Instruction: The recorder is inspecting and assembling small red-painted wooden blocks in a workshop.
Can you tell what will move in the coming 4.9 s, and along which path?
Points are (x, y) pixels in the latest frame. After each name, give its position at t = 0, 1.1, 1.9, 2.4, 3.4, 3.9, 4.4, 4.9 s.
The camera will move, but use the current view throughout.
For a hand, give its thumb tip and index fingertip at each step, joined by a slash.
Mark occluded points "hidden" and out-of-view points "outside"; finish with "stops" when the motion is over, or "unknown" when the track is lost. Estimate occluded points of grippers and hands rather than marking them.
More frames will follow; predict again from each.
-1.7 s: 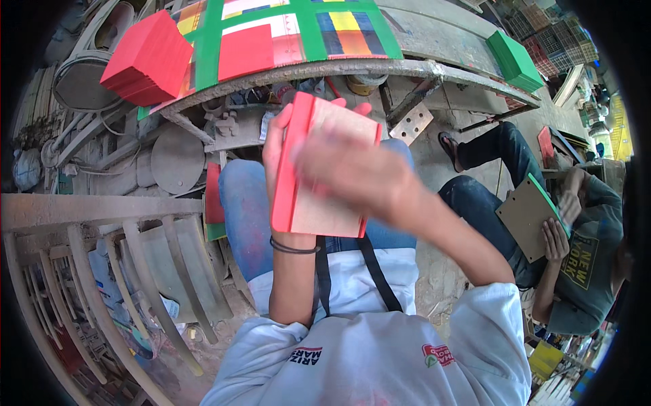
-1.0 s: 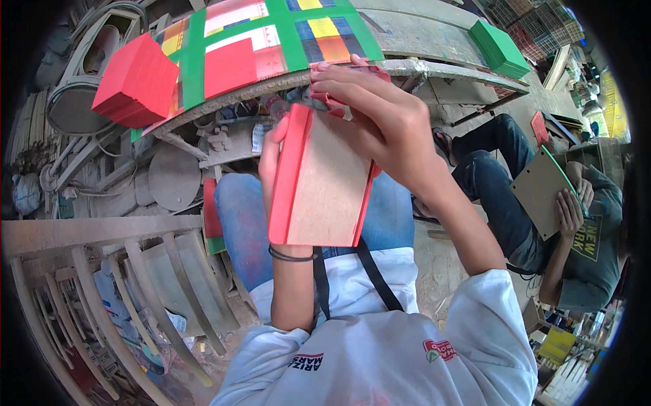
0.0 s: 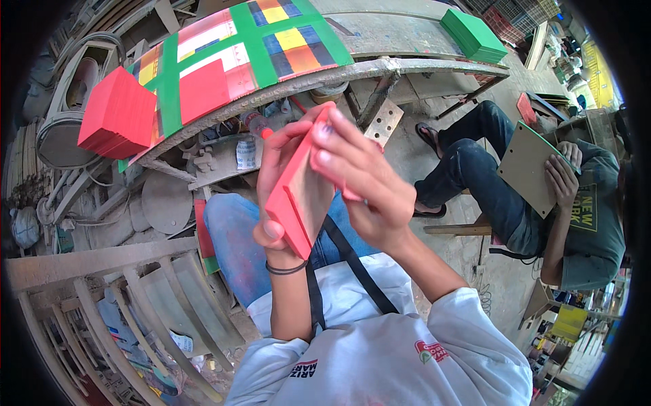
red-edged wooden panel: (303, 185) (315, 185) (297, 220) (296, 225) stops
reddish sandpaper piece: (351, 173) (361, 209) (394, 119) (384, 115) (383, 123) (383, 126) (389, 124) (391, 128)
left hand: (277, 231)/(302, 114) (320, 269)/(304, 130) (266, 207)/(311, 173) (231, 279)/(300, 178) (227, 296)/(301, 189) (226, 293)/(302, 189) unknown
right hand: (327, 183)/(317, 154) (351, 233)/(322, 228) (391, 158)/(368, 138) (380, 163)/(356, 148) (380, 174)/(354, 166) (379, 173)/(354, 168) (384, 170)/(358, 164) (386, 174)/(358, 169)

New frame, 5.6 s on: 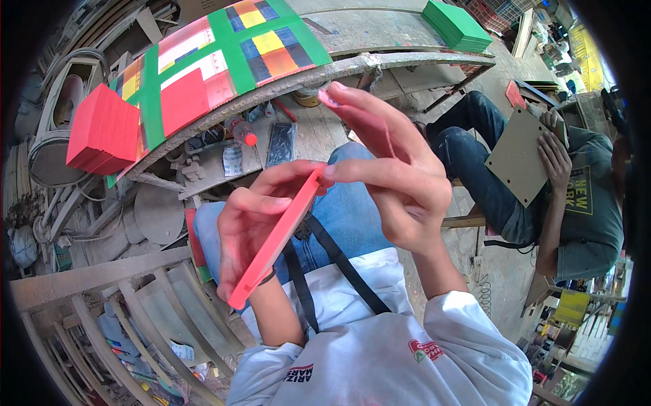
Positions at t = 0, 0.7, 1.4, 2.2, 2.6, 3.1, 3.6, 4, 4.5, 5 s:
red-edged wooden panel: (277, 236) (273, 237) (254, 233) (241, 238) (243, 262) (260, 261) (257, 276) (244, 315) (230, 292) (232, 279)
reddish sandpaper piece: (366, 127) (374, 118) (360, 149) (340, 156) (339, 160) (338, 174) (337, 125) hidden hidden hidden
left hand: (223, 311)/(280, 202) (209, 298)/(272, 211) (207, 216)/(228, 217) (199, 216)/(207, 203) (183, 267)/(247, 245) (182, 280)/(273, 240) (201, 299)/(275, 265) (184, 328)/(266, 336) (179, 284)/(252, 326) (178, 270)/(253, 313)
right hand: (359, 174)/(330, 173) (362, 175)/(352, 166) (351, 185)/(365, 181) (342, 190)/(351, 193) (345, 194)/(340, 186) (349, 205)/(332, 194) (349, 145)/(340, 136) (346, 145)/(341, 141) (342, 139)/(337, 137) (337, 140)/(333, 138)

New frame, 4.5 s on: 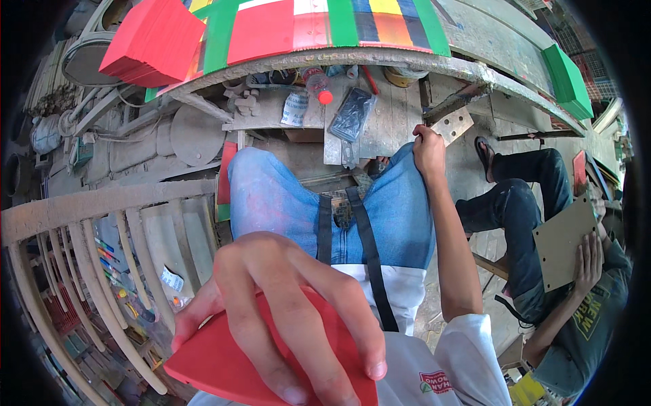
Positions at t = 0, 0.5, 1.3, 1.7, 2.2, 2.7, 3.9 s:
red-edged wooden panel: (275, 353) (278, 331) (298, 222) (293, 246) (284, 362) (275, 370) (275, 366)
left hand: (205, 330)/(290, 391) (205, 306)/(293, 373) (216, 207)/(319, 201) (217, 234)/(305, 238) (211, 355)/(301, 398) (203, 366)/outside (198, 366)/outside

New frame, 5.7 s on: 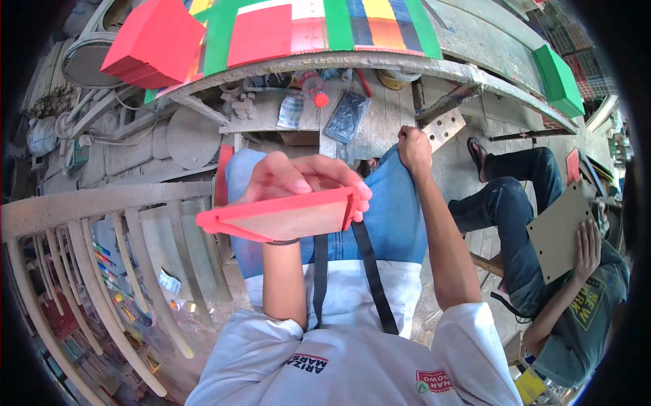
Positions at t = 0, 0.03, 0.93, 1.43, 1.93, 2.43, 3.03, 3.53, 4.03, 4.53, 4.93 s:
red-edged wooden panel: (282, 216) (283, 217) (286, 245) (279, 360) (283, 361) (286, 362) (288, 356) (293, 345) (283, 188) (287, 207) (292, 171)
left hand: (231, 204)/(295, 194) (236, 203)/(292, 194) (196, 239)/(308, 233) (212, 355)/(284, 398) (171, 332)/(297, 405) (214, 357)/(289, 405) (215, 347)/(296, 395) (233, 348)/(308, 390) (252, 171)/(281, 165) (273, 166)/(303, 174) (220, 173)/(302, 117)

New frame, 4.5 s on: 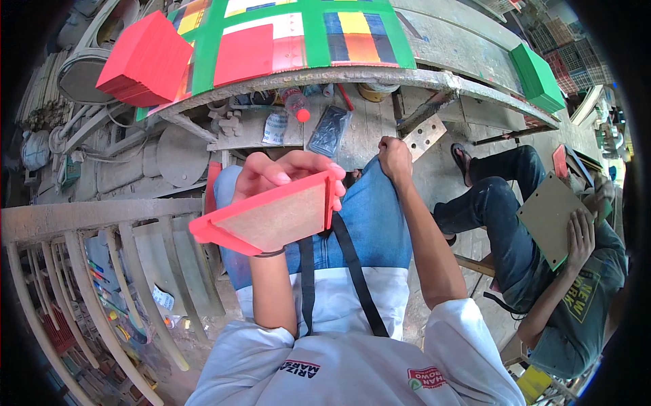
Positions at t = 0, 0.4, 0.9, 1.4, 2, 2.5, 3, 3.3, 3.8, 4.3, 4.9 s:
red-edged wooden panel: (270, 215) (272, 182) (288, 157) (291, 139) (279, 132) (260, 149) (279, 185) (278, 180) (295, 217) (291, 219) (295, 208)
reddish sandpaper piece: hidden hidden hidden hidden (387, 141) (373, 156) (390, 129) (365, 118) (311, 166) (307, 163) (308, 155)
left hand: (256, 179)/(282, 184) (209, 185)/(278, 133) (234, 134)/(295, 107) (244, 132)/(262, 115) (233, 136)/(247, 110) (160, 188)/(224, 86) (224, 168)/(296, 93) (242, 162)/(302, 104) (264, 145)/(299, 122) (272, 140)/(309, 106) (276, 141)/(299, 105)
right hand: (383, 146)/(382, 145) (383, 145)/(382, 146) (383, 146)/(382, 145) (384, 146)/(381, 146) (389, 146)/(387, 132) (370, 157)/(379, 124) (373, 129)/(385, 89) (360, 129)/(368, 88) (313, 178)/(297, 153) (317, 181)/(289, 159) (315, 167)/(295, 140)

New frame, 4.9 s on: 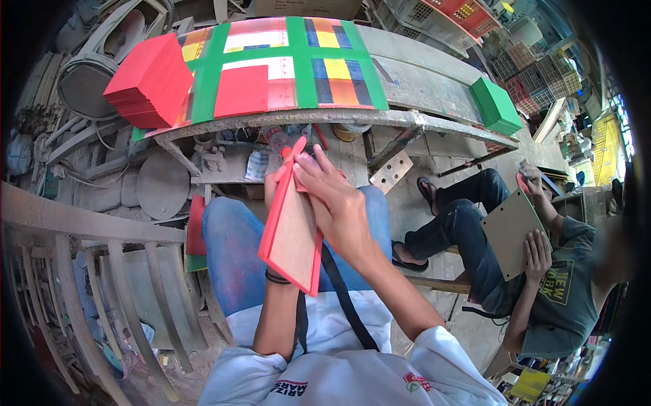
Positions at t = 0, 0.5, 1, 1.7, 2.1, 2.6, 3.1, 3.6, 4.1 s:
red-edged wooden panel: (292, 229) (297, 225) (298, 225) (261, 242) (261, 239) (269, 232) (282, 207) (281, 199) (296, 216)
reddish sandpaper piece: (307, 181) (309, 174) (334, 177) (357, 181) (366, 184) (335, 187) (308, 192) (309, 202) (323, 206)
left hand: (278, 168)/(295, 140) (285, 167)/(304, 148) (288, 176)/(298, 159) (251, 206)/(273, 198) (251, 211)/(266, 211) (259, 213)/(272, 209) (272, 197)/(281, 187) (252, 197)/(283, 181) (269, 215)/(294, 187)
right hand: (311, 192)/(297, 168) (313, 188)/(299, 163) (307, 194)/(295, 172) (359, 188)/(353, 173) (365, 183)/(366, 169) (331, 187)/(330, 172) (303, 192)/(300, 178) (300, 202)/(300, 186) (316, 205)/(317, 189)

